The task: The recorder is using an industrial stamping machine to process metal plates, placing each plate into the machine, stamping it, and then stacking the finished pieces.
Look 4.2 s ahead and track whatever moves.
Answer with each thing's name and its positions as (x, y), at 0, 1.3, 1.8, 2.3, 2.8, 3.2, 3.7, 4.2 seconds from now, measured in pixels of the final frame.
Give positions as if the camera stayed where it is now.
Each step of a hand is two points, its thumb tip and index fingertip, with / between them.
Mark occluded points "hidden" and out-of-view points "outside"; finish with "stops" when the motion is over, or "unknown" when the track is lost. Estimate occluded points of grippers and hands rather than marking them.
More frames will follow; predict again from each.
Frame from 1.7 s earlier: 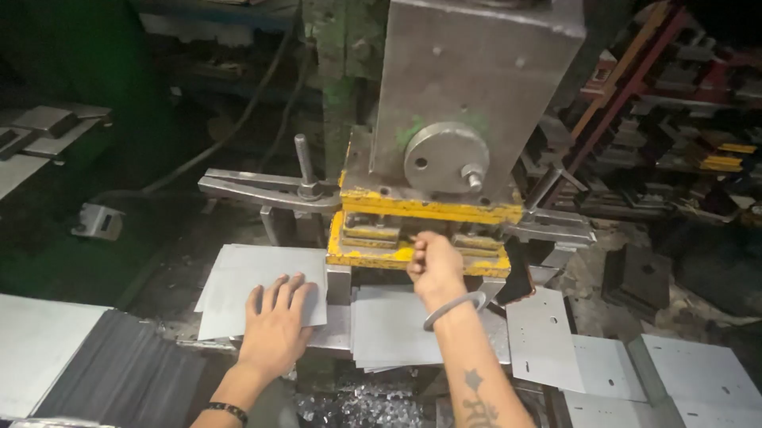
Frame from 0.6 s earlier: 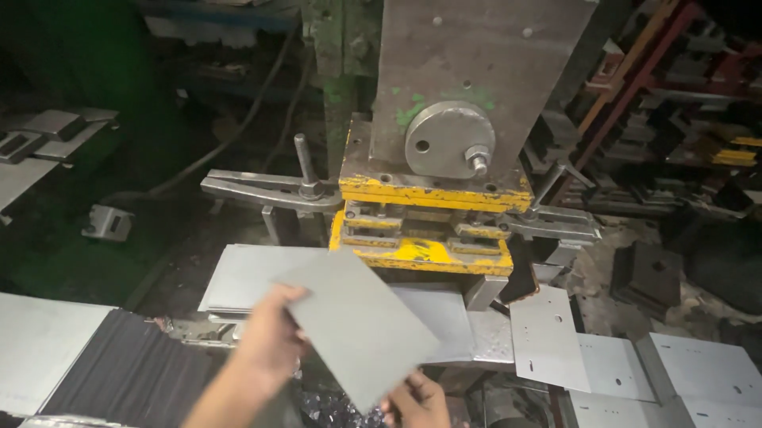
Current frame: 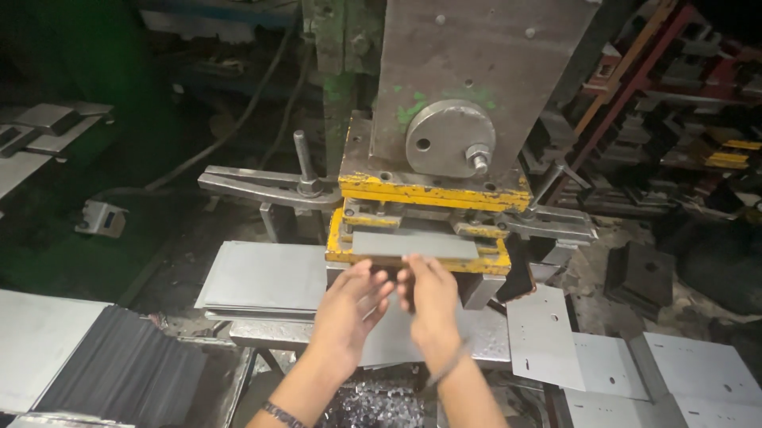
grey metal plate: (414, 247) (415, 234) (420, 319) (397, 337) stops
grey metal plate: (264, 277) (264, 277) (255, 289) (353, 300) (412, 258) (412, 242) (415, 236) (419, 236)
left hand: (366, 275)/(369, 264) (304, 339)/(304, 307) (285, 314)/(287, 285) (273, 300)/(278, 282) (345, 270)/(360, 264) (310, 279)/(315, 276) (329, 319)/(309, 270) (325, 316)/(309, 268)
right hand: (414, 258)/(407, 262) (420, 231)/(418, 232) (417, 363)/(411, 370) (390, 371)/(384, 355) (415, 266)/(407, 271) (411, 232)/(408, 236) (419, 231)/(412, 241) (416, 230)/(414, 239)

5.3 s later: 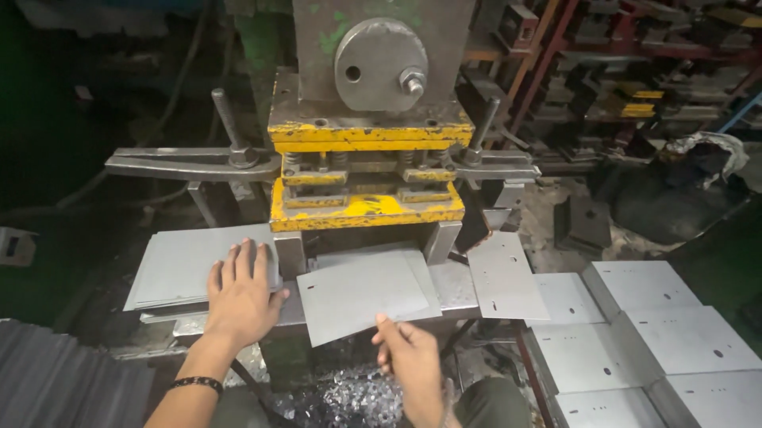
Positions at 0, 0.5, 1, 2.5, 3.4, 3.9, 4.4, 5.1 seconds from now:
grey metal plate: (200, 266) (200, 266) (200, 266) (202, 286) (371, 215) (373, 202) (377, 202) (378, 194)
left hand: (283, 294)/(258, 245) (285, 294)/(260, 244) (286, 289)/(263, 239) (238, 304)/(244, 270) (314, 227)/(320, 224) (274, 260)/(255, 248) (303, 286)/(260, 248) (303, 296)/(261, 248)

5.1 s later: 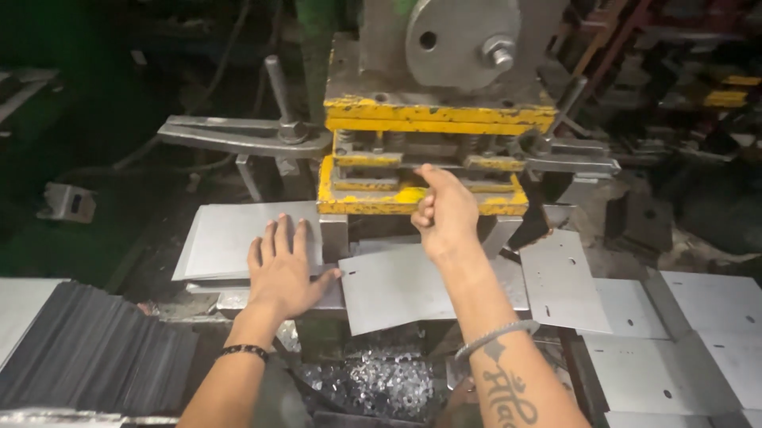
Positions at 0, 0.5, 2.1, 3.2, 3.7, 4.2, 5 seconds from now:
grey metal plate: (426, 170) (455, 291) (417, 294) stops
grey metal plate: (246, 241) (246, 241) (247, 249) (255, 223) (239, 209) (332, 254) (435, 180)
left hand: (337, 272)/(297, 219) (327, 282)/(300, 224) (181, 284)/(195, 282) (189, 260)/(198, 269) (159, 258)/(175, 264) (239, 289)/(262, 288) (316, 246)/(292, 219)
right hand: (429, 173)/(425, 175) (425, 324)/(419, 334) (465, 362)/(468, 366) (444, 354)/(447, 362) unknown

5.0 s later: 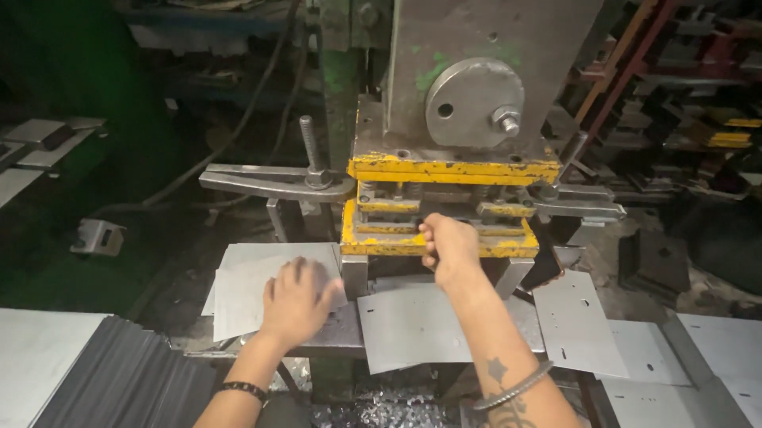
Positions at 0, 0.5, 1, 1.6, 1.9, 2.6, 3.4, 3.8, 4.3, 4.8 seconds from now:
grey metal plate: (438, 226) (443, 224) (444, 219) (441, 220) (449, 270) (418, 322) stops
grey metal plate: (272, 289) (272, 289) (272, 289) (272, 289) (272, 289) (241, 231) (440, 228) (431, 226) (434, 225) (438, 221)
left hand: (331, 280)/(310, 255) (354, 302)/(318, 260) (350, 312)/(317, 259) (350, 315)/(317, 261) (349, 314)/(315, 260) (163, 203)/(181, 203) (345, 260)/(363, 256) (316, 270)/(306, 259) (334, 295)/(304, 260) (336, 295)/(305, 259)
right hand: (428, 221)/(426, 226) (446, 223)/(442, 224) (445, 220)/(438, 225) (449, 217)/(449, 223) (464, 315)/(457, 324) (433, 364)/(427, 382) (428, 228)/(423, 232) (433, 233)/(428, 242) (436, 218)/(430, 221) (438, 216)/(437, 227)

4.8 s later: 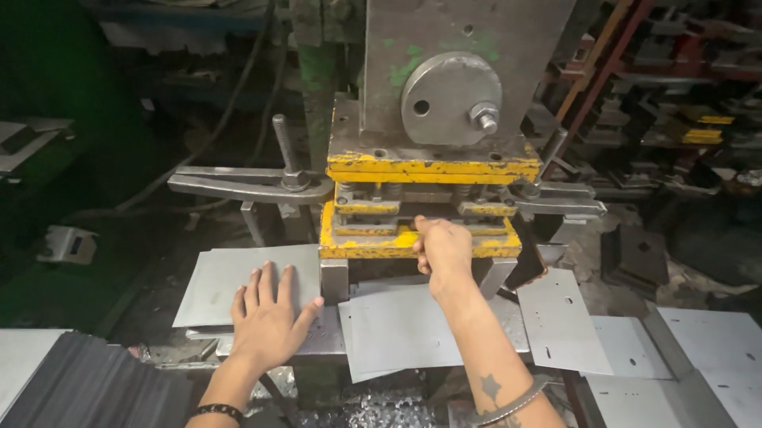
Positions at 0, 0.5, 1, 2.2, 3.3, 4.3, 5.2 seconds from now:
grey metal plate: (420, 225) (423, 223) (422, 219) (411, 328) (402, 334) stops
grey metal plate: (246, 287) (246, 287) (246, 287) (221, 320) (413, 233) (421, 225) (422, 228)
left hand: (317, 303)/(284, 267) (317, 302)/(284, 266) (318, 302)/(284, 266) (272, 350)/(278, 299) (348, 248)/(359, 247) (334, 316)/(300, 270) (340, 324)/(299, 268)
right hand: (420, 219)/(419, 230) (420, 221)/(414, 231) (430, 207)/(430, 215) (403, 345)/(410, 322) (418, 241)/(414, 244) (423, 221)/(414, 232) (424, 220)/(421, 222)

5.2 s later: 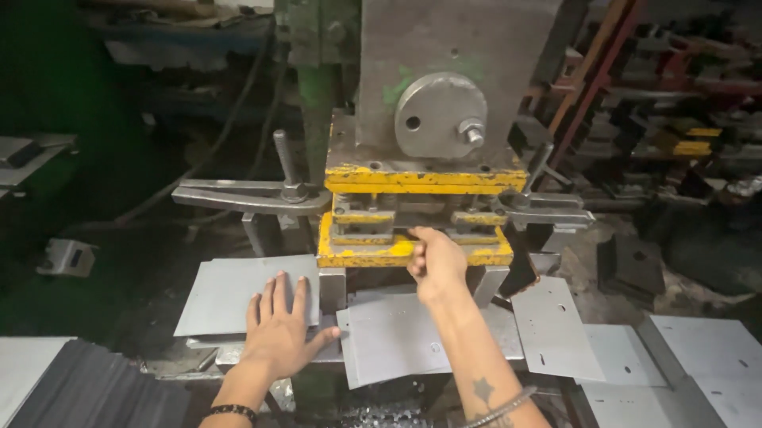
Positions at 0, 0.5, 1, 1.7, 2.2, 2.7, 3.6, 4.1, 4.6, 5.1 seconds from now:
grey metal plate: (417, 234) (414, 230) (415, 235) (422, 319) (411, 330) (410, 332) (401, 332) stops
grey metal plate: (248, 295) (248, 295) (248, 295) (248, 295) (248, 295) (247, 323) (419, 236) (415, 231) (415, 228) (414, 215)
left hand: (338, 329)/(297, 275) (339, 332)/(297, 274) (339, 334)/(296, 275) (331, 332)/(297, 273) (308, 343)/(292, 290) (244, 275)/(242, 267) (310, 265)/(317, 260) (327, 317)/(292, 277) (325, 331)/(292, 276) (326, 335)/(291, 277)
right hand: (419, 227)/(416, 228) (422, 229)/(415, 230) (421, 230)/(422, 231) (428, 355)/(426, 369) (406, 372)/(416, 344) (405, 377)/(413, 362) (401, 229)/(396, 230) (410, 229)/(410, 241) (409, 227)/(407, 239) (423, 220)/(425, 223)

